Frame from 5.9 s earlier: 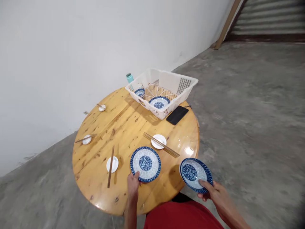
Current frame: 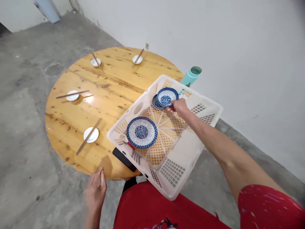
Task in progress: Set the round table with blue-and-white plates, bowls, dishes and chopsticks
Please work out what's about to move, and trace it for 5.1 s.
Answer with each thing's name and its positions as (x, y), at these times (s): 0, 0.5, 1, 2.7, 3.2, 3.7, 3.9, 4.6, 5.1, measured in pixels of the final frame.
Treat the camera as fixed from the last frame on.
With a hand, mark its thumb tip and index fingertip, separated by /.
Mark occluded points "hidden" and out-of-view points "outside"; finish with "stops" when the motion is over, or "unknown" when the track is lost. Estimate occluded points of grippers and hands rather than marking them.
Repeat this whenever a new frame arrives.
stack of blue-and-white bowls: (168, 97) (163, 100) hidden (161, 102) stops
left hand: (102, 172)/(103, 167) (103, 179)/(105, 175) (106, 180)/(107, 176) (87, 191)/(93, 188) outside (45, 220)/(50, 219) (26, 205)/(34, 203) (7, 153)/(17, 155) (11, 111)/(17, 114)

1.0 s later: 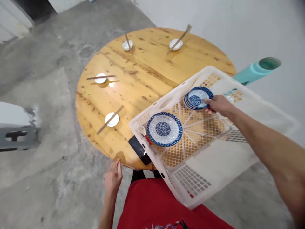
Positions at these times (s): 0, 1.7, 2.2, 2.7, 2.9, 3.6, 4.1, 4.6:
left hand: (118, 163)/(119, 160) (100, 166)/(105, 166) (90, 203)/(91, 207) (67, 176)/(70, 177) (55, 161)/(61, 161) (45, 118)/(51, 121) (49, 84)/(53, 87) (69, 59)/(73, 64)

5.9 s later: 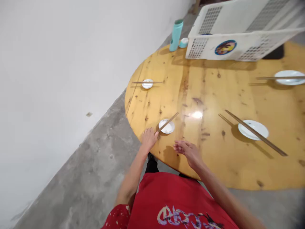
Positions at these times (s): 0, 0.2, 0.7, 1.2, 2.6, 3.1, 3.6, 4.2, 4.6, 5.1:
small white dish: (147, 83) (147, 83) (147, 83) (147, 83) (147, 83) (154, 91) (169, 124) (165, 122) stops
pair of wooden chopsticks: (168, 123) (167, 122) (178, 131) (183, 128) (185, 119) (192, 133) (202, 140) (232, 145) (255, 119) (289, 124)
pair of wooden chopsticks: (147, 82) (147, 82) (147, 82) (147, 82) (190, 124) hidden hidden hidden hidden hidden
pair of wooden chopsticks: (255, 132) (255, 132) (255, 132) (255, 132) (255, 132) (255, 132) (255, 132) (255, 132) (258, 127) (286, 124)
left hand: (157, 132)/(153, 129) (157, 131)/(155, 131) (166, 145)/(165, 151) (136, 85)/(137, 81) unknown
right hand: (175, 140)/(175, 142) (167, 134)/(168, 136) (170, 130)/(168, 132) (173, 124)/(172, 127) (175, 113)/(173, 122) (184, 125)/(180, 134) (194, 132)/(188, 141) (222, 145)/(217, 151) (262, 131)/(262, 129) (284, 130)/(280, 134)

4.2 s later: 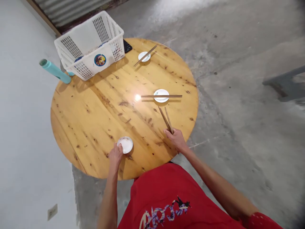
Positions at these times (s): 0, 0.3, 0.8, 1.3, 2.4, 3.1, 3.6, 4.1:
small white dish: (126, 145) (124, 145) (126, 144) (153, 101) (159, 100) (162, 100) (166, 95) (176, 76)
pair of wooden chopsticks: (167, 121) (159, 93) (169, 86) (203, 81) (203, 33) (141, 62) (141, 39) outside
pair of wooden chopsticks: (162, 96) (163, 97) (168, 87) hidden hidden hidden hidden hidden
pair of wooden chopsticks: (145, 55) (145, 55) (145, 55) (145, 55) (145, 55) (142, 64) hidden hidden
right hand: (164, 128)/(166, 134) (166, 100)/(166, 97) (170, 92)/(172, 94) (197, 86)/(199, 94) (201, 38)/(204, 45) (148, 60)/(146, 60) (142, 43)/(147, 47) (145, 17)/(148, 26)

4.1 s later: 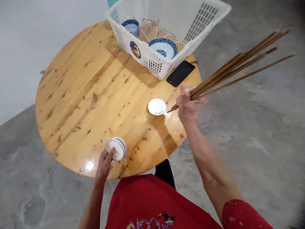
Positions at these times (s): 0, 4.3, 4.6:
small white dish: (116, 149) (157, 106) (160, 103)
pair of wooden chopsticks: (229, 73) (247, 28) hidden
left hand: (115, 149)/(115, 154) (154, 109)/(151, 114) (156, 105)/(153, 110)
right hand: (182, 85)/(184, 97) (232, 36)/(245, 43) unknown

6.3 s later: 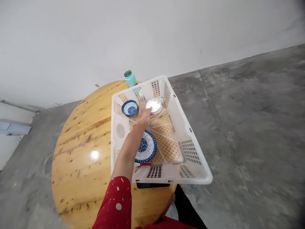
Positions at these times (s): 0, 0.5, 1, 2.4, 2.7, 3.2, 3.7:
pair of wooden chopsticks: hidden hidden outside (172, 135) stops
left hand: (154, 104)/(151, 105) (150, 106)/(149, 107) (138, 115)/(135, 114) (107, 220)/(113, 214) (108, 219)/(114, 213) (108, 217)/(114, 211) (109, 217)/(115, 211)

